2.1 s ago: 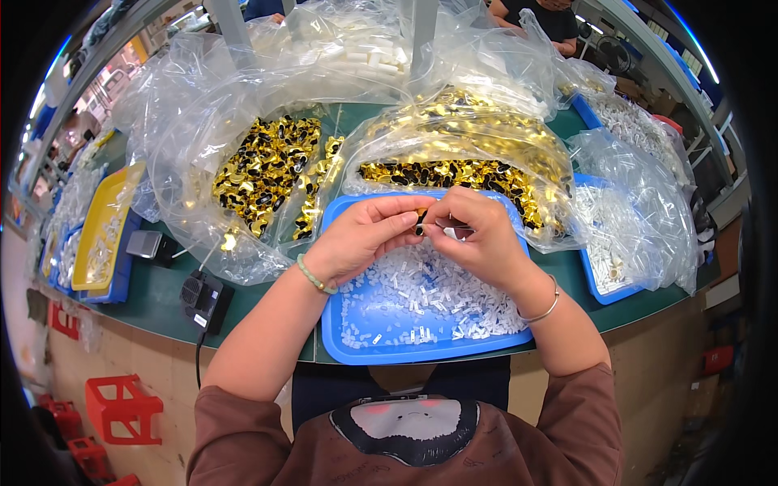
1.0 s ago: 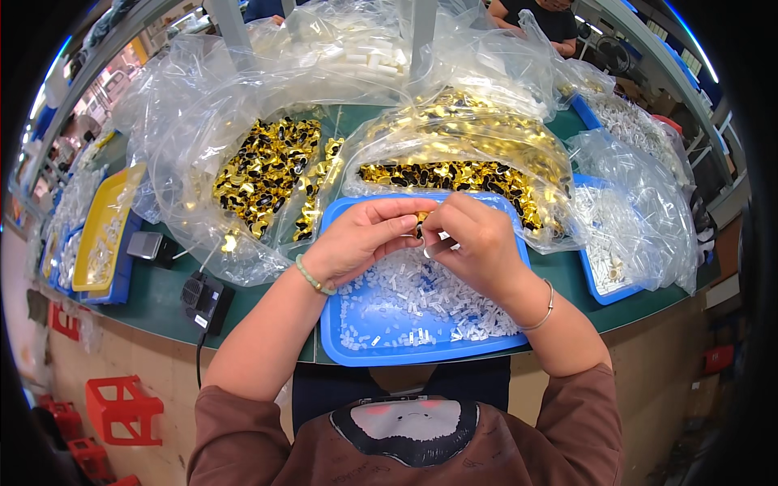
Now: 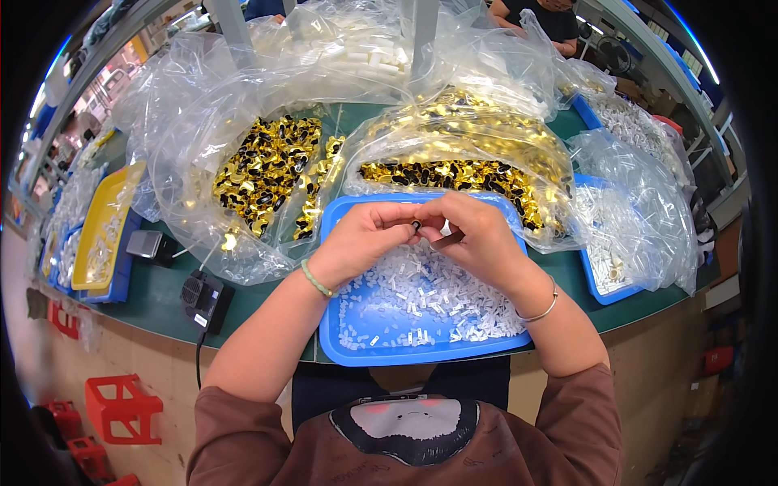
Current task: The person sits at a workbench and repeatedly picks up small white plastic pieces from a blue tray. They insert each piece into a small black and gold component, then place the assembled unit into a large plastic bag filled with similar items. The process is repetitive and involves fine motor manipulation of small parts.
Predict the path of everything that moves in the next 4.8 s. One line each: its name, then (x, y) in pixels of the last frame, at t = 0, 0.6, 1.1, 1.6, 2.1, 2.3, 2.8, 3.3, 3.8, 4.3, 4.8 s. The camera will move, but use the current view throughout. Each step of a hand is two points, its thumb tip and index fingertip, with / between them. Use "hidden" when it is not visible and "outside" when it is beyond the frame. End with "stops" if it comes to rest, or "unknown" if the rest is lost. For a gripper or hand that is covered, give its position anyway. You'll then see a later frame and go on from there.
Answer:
slim metal tweezers: (450, 239) (450, 244) (496, 218) (480, 194) (454, 217) (452, 219) (449, 226) (439, 237) (452, 225) (445, 230) (489, 226)
black and gold component: (416, 225) (419, 228) (408, 217) (395, 205) (403, 211) (403, 213) (401, 214) (403, 216) (397, 216) (403, 216) (398, 203)
left hand: (414, 229)/(433, 217) (418, 232)/(437, 222) (401, 222)/(423, 214) (393, 204)/(408, 189) (398, 213)/(415, 197) (399, 214)/(417, 198) (398, 217)/(416, 201) (398, 220)/(416, 207) (392, 206)/(411, 202) (399, 217)/(416, 206) (392, 203)/(406, 195)
right hand: (431, 239)/(424, 218) (431, 245)/(428, 224) (467, 200)/(461, 207) (464, 201)/(463, 192) (442, 224)/(441, 212) (441, 225)/(440, 213) (439, 231)/(438, 221) (436, 240)/(427, 232) (441, 229)/(441, 221) (437, 233)/(435, 225) (459, 233)/(454, 227)

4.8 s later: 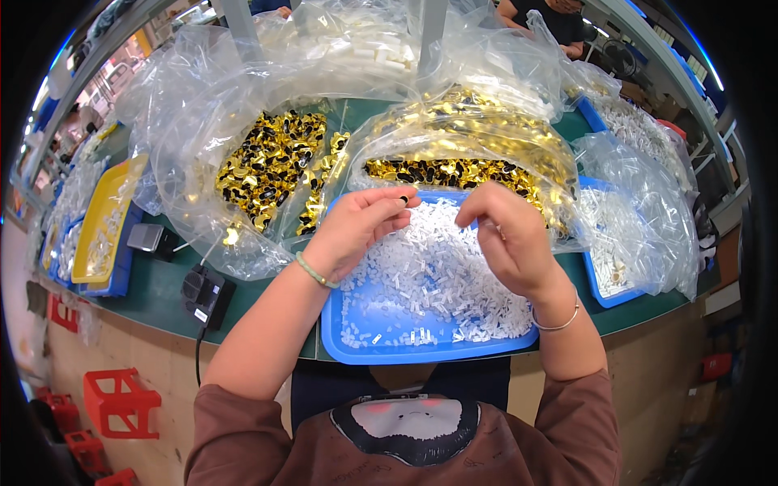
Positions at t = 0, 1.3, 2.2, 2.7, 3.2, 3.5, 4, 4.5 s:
slim metal tweezers: (496, 226) (474, 202) (475, 205) (461, 210) (461, 212) (468, 216) (478, 206) (490, 197)
black and gold component: (404, 200) (425, 214) (425, 228) (424, 222) (424, 226) (423, 230) (425, 220) hidden
left hand: (398, 200)/(413, 192) (415, 206)/(432, 197) (422, 221)/(433, 216) (423, 215)/(431, 208) (423, 220)/(433, 215) (419, 221)/(432, 216) (412, 204)/(426, 198) (365, 171)/(379, 161)
right hand: (466, 232)/(461, 226) (448, 219)/(446, 212) (442, 225)/(446, 223) (441, 225)/(446, 226) (438, 232)/(448, 230) (436, 233)/(446, 227) (443, 222)/(447, 218) (472, 195)/(461, 185)

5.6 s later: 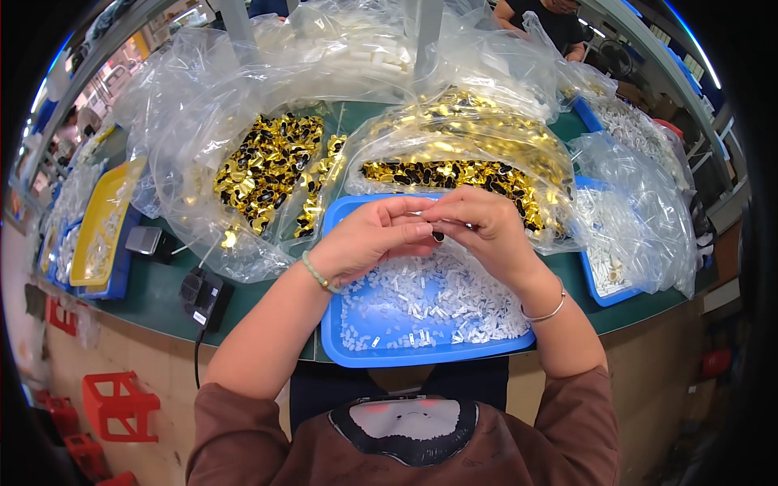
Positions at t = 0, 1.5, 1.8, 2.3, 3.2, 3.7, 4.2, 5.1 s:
slim metal tweezers: (455, 222) (477, 223) (469, 235) (468, 232) (468, 226) (515, 211) (478, 206) (446, 235)
black and gold component: (438, 236) (430, 217) (427, 219) (426, 217) (421, 212) (420, 219) (414, 212) (409, 208)
left hand: (427, 226)/(439, 209) (423, 231)/(429, 201) (424, 234)/(432, 203) (425, 230)/(434, 200) (416, 219)/(429, 200) (416, 219)/(428, 207) (408, 213)/(419, 200) (402, 206)/(413, 196)
right hand: (439, 225)/(428, 211) (445, 219)/(443, 193) (441, 225)/(433, 203) (439, 220)/(439, 203) (440, 220)/(432, 205) (490, 181)/(477, 191) (458, 211)/(458, 202) (446, 236)/(434, 228)

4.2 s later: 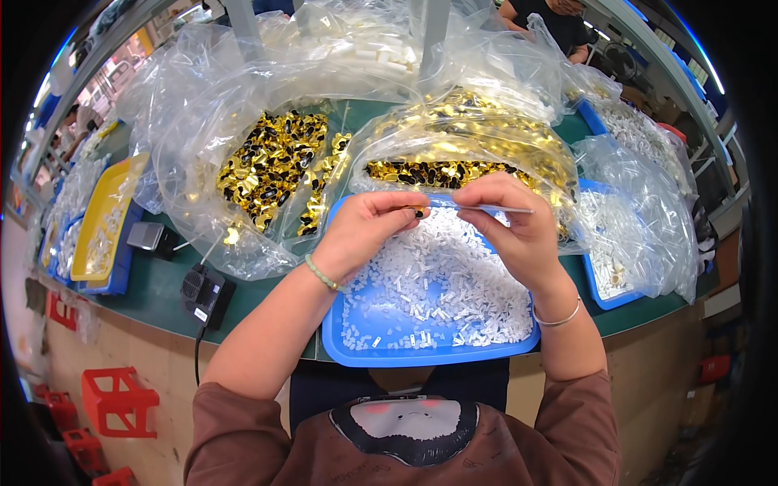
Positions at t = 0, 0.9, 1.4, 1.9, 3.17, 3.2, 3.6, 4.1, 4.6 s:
slim metal tweezers: (484, 208) (452, 236) (455, 228) (450, 234) (451, 226) (450, 226) (452, 225) (451, 228) (445, 232)
right hand: (464, 212)/(464, 203) (451, 237)/(440, 229) (451, 232)/(445, 223) (450, 237)/(441, 230) (444, 231)/(441, 220) (445, 231)/(442, 220) (444, 228)/(440, 218) (442, 230)/(438, 223) (442, 235)/(437, 227)

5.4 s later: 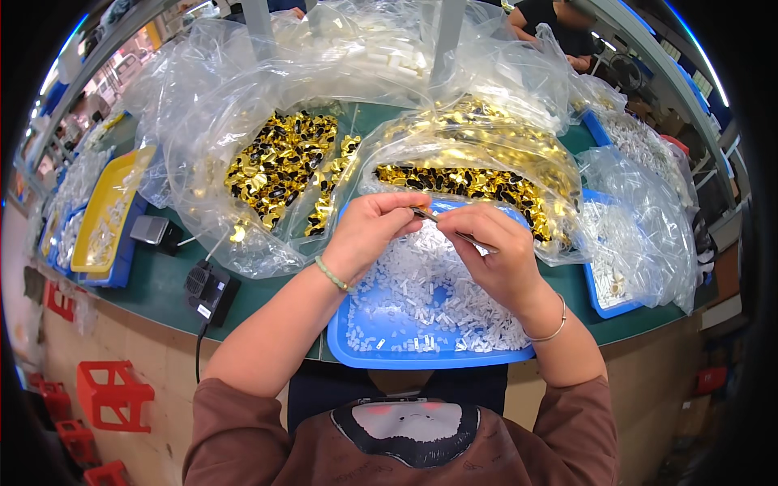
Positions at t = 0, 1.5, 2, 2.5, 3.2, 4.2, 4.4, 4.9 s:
slim metal tweezers: (458, 231) (454, 244) (463, 226) (469, 225) (502, 218) (473, 246) (473, 224) (473, 213)
black and gold component: (421, 213) (415, 211) (418, 209) (420, 210) (413, 202) (415, 193) (420, 200) (434, 215)
left hand: (413, 210)/(427, 198) (407, 204)/(422, 200) (409, 201)/(426, 197) (411, 203)/(426, 197) (412, 205)/(422, 195) (402, 187)/(418, 181) (410, 194)/(426, 187) (423, 208)/(438, 201)
right hand: (450, 234)/(446, 225) (453, 247)/(444, 239) (452, 227)/(453, 218) (458, 229)/(457, 220) (485, 218)/(480, 213) (454, 263)/(451, 253) (454, 241)/(453, 236) (452, 228)/(453, 222)

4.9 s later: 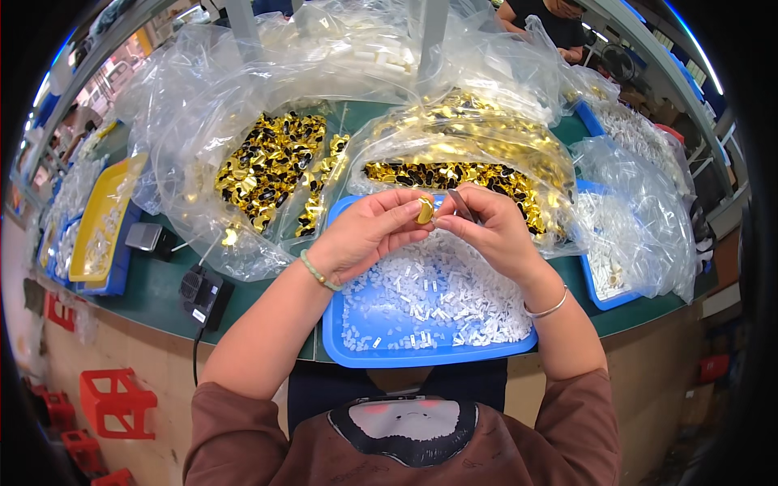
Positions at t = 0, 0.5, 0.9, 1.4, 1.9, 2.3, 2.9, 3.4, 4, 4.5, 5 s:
slim metal tweezers: (464, 208) (465, 208) (462, 210) (464, 216) (512, 187) (499, 229) (490, 225) (462, 227) (440, 263) (444, 260) (444, 257)
black and gold component: hidden hidden hidden hidden (506, 236) (489, 235) (461, 234) (435, 233) (411, 195) (421, 205) (418, 210)
left hand: (413, 205)/(428, 196) (416, 209)/(431, 202) (418, 208)/(433, 205) (421, 215)/(435, 212) (248, 156)/(284, 131) (370, 167)/(405, 181) (400, 189)/(418, 193) (426, 230)/(437, 213) (395, 188)/(411, 180) (414, 212)/(420, 193) (416, 215)/(422, 198)
right hand: (443, 223)/(444, 217) (442, 223)/(445, 220) (442, 227)/(444, 223) (441, 227)/(444, 220) (503, 198)/(508, 195) (503, 242)/(505, 236) (489, 240)/(485, 224) (442, 242)/(436, 220) (448, 282)/(444, 265) (449, 273)/(448, 262) (449, 267)/(448, 257)

